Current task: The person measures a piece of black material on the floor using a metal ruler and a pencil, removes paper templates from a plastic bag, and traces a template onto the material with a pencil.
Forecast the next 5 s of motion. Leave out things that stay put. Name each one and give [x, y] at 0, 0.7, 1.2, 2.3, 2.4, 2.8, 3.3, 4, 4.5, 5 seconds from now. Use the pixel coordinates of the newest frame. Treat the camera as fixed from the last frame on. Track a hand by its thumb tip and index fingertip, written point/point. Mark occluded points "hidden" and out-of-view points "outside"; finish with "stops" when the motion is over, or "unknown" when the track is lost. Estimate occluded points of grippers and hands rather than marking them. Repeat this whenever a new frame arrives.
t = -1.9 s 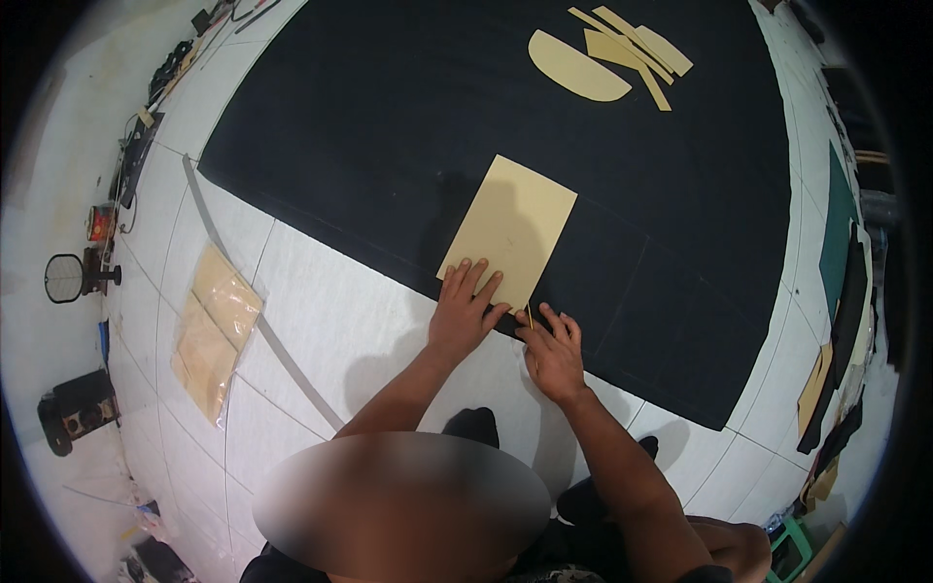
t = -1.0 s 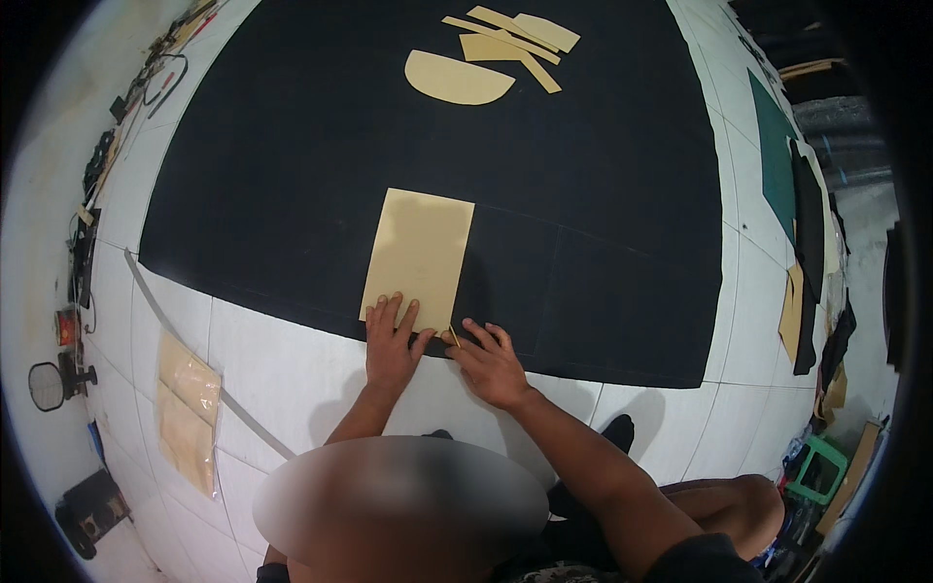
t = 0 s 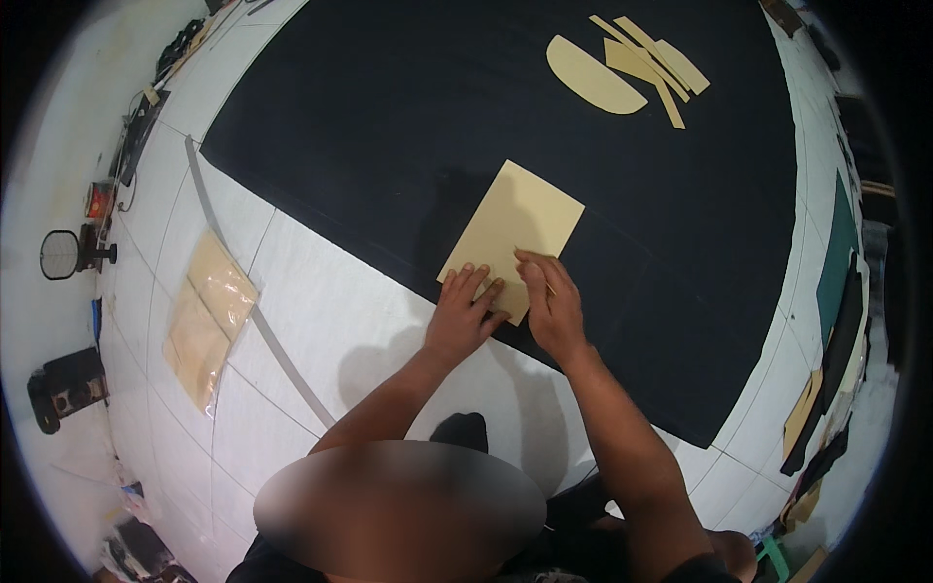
rectangular tan paper template: [512, 238] [516, 230] [508, 250] [510, 237] [505, 238] [519, 238] [518, 238] [426, 211] stops
thin yellow pencil: [542, 280] [453, 259] [486, 201] [537, 169] [559, 181] [604, 213] [590, 269] [504, 340] [444, 267] [466, 262]
long metal ruler: [257, 315] [257, 315] [257, 315] [257, 315] [257, 315] [257, 315] [257, 315] [257, 315] [258, 309] [192, 258]
left hand: [503, 314]/[500, 282] [505, 317]/[499, 282] [508, 321]/[502, 287] [507, 321]/[502, 288] [505, 321]/[500, 288] [503, 319]/[497, 286] [495, 316]/[493, 283] [346, 294]/[326, 270] [287, 359]/[270, 340] [231, 362]/[215, 371]
right hand: [526, 271]/[518, 255] [447, 266]/[447, 267] [482, 205]/[482, 203] [536, 166]/[537, 164] [556, 181]/[559, 178] [595, 211]/[595, 211] [592, 270]/[589, 267] [485, 363]/[484, 349] [433, 300]/[434, 284] [442, 290]/[451, 276]

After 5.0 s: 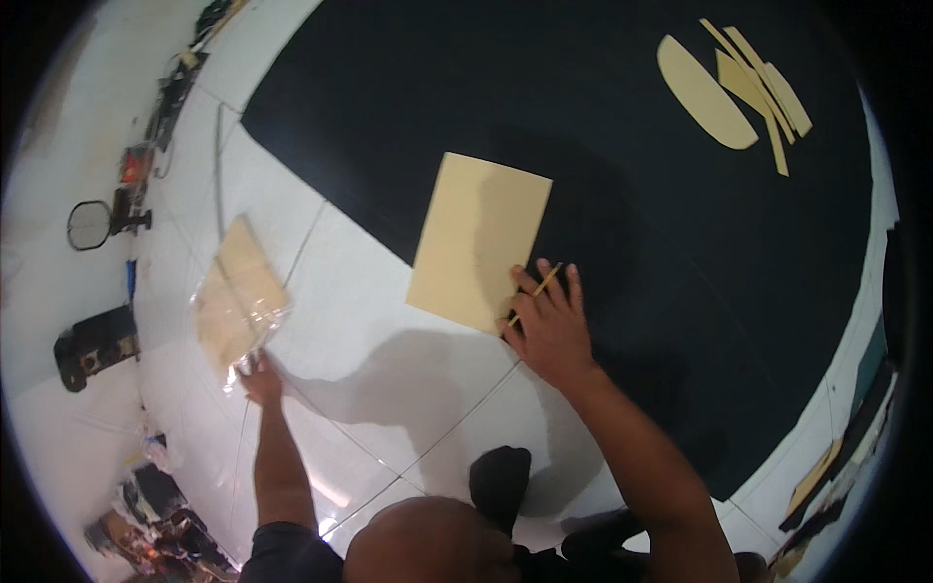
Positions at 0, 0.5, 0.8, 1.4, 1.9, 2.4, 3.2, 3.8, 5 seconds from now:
rectangular tan paper template: [480, 240] [480, 240] [480, 240] [480, 240] [480, 240] [480, 240] [480, 240] [518, 229] [506, 214]
thin yellow pencil: [536, 291] [535, 282] [590, 294] [789, 471] [766, 464] [749, 462] [635, 375] [665, 356] [586, 308]
clear plastic bag of paper templates: [241, 302] [218, 295] stops
long metal ruler: [223, 240] [200, 227] stops
left hand: [263, 350]/[246, 356] [330, 304]/[304, 289] [331, 304]/[306, 288] [332, 289]/[306, 275] [323, 297]/[296, 285] [329, 280]/[296, 259] [345, 295]/[307, 267] [478, 314]/[498, 277] [476, 289]/[491, 255]
right hand: [507, 320]/[518, 306] [501, 306]/[519, 297] [558, 321]/[572, 304] [768, 461]/[765, 469] [750, 457]/[751, 460] [740, 439]/[744, 445] [615, 402]/[621, 382] [628, 384]/[645, 372] [518, 298]/[561, 301]

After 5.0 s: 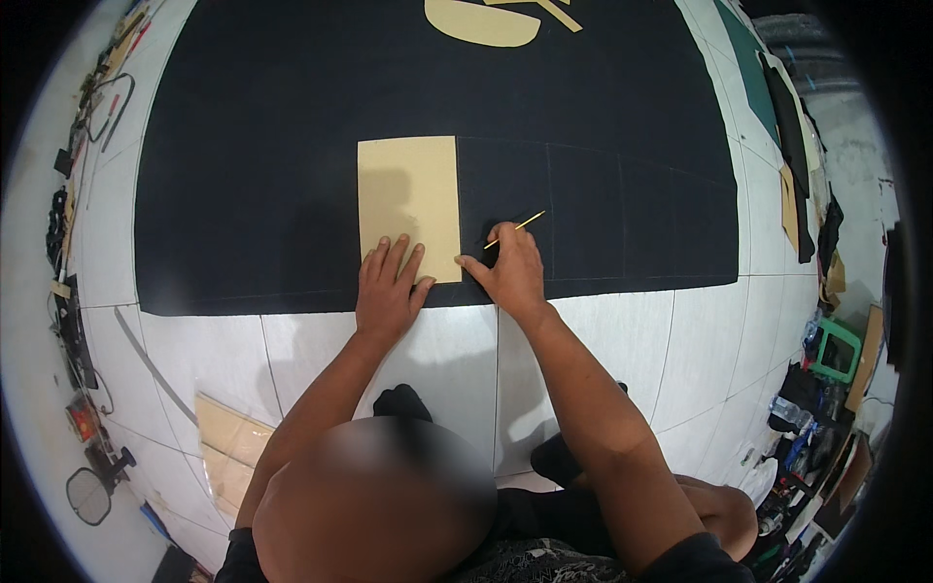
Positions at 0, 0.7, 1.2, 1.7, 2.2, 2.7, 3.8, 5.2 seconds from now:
thin yellow pencil: [516, 229] [518, 233] [517, 233] [521, 231] [522, 230] [519, 231] [372, 274] [372, 131]
left hand: [429, 280]/[420, 247] [429, 283]/[420, 248] [430, 284]/[421, 249] [443, 287]/[441, 259] [443, 286]/[442, 260] [440, 288]/[439, 262] [435, 288]/[430, 265] [447, 290]/[446, 265]
right hand: [464, 261]/[495, 239] [467, 264]/[495, 240] [466, 264]/[493, 240] [467, 263]/[497, 242] [468, 262]/[498, 241] [467, 263]/[498, 242] [372, 281]/[372, 276] [369, 131]/[373, 133]

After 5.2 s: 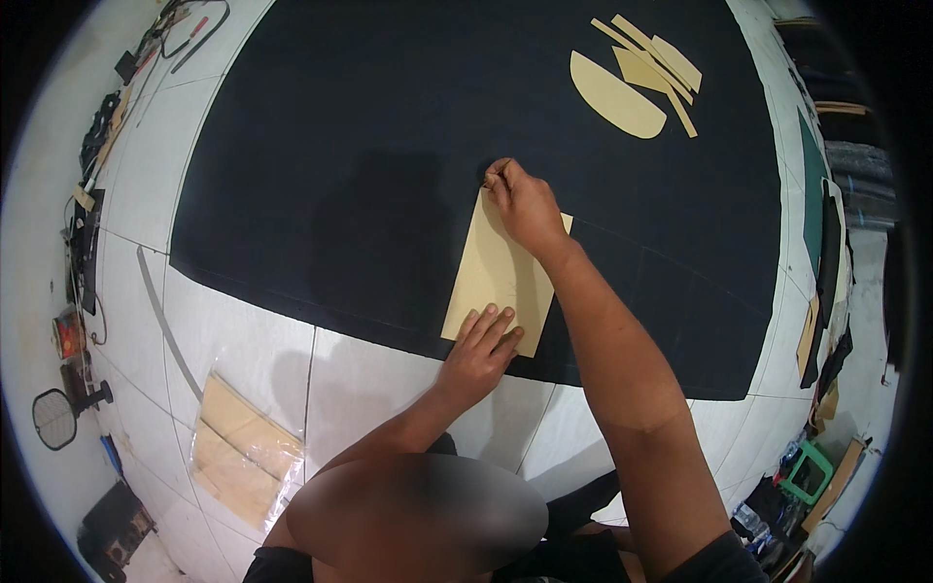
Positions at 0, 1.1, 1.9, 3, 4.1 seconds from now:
rectangular tan paper template: [500, 274] [508, 271] [453, 247] [412, 243] [413, 245]
thin yellow pencil: [496, 175] [592, 217] [597, 289] [539, 330] [540, 330]
left hand: [511, 353]/[521, 332] [510, 353]/[518, 331] [464, 323]/[461, 300] [422, 322]/[422, 295] [423, 324]/[421, 298]
right hand: [495, 175]/[495, 176] [585, 214]/[582, 214] [608, 290]/[593, 287] [525, 349]/[524, 339] [522, 350]/[524, 339]

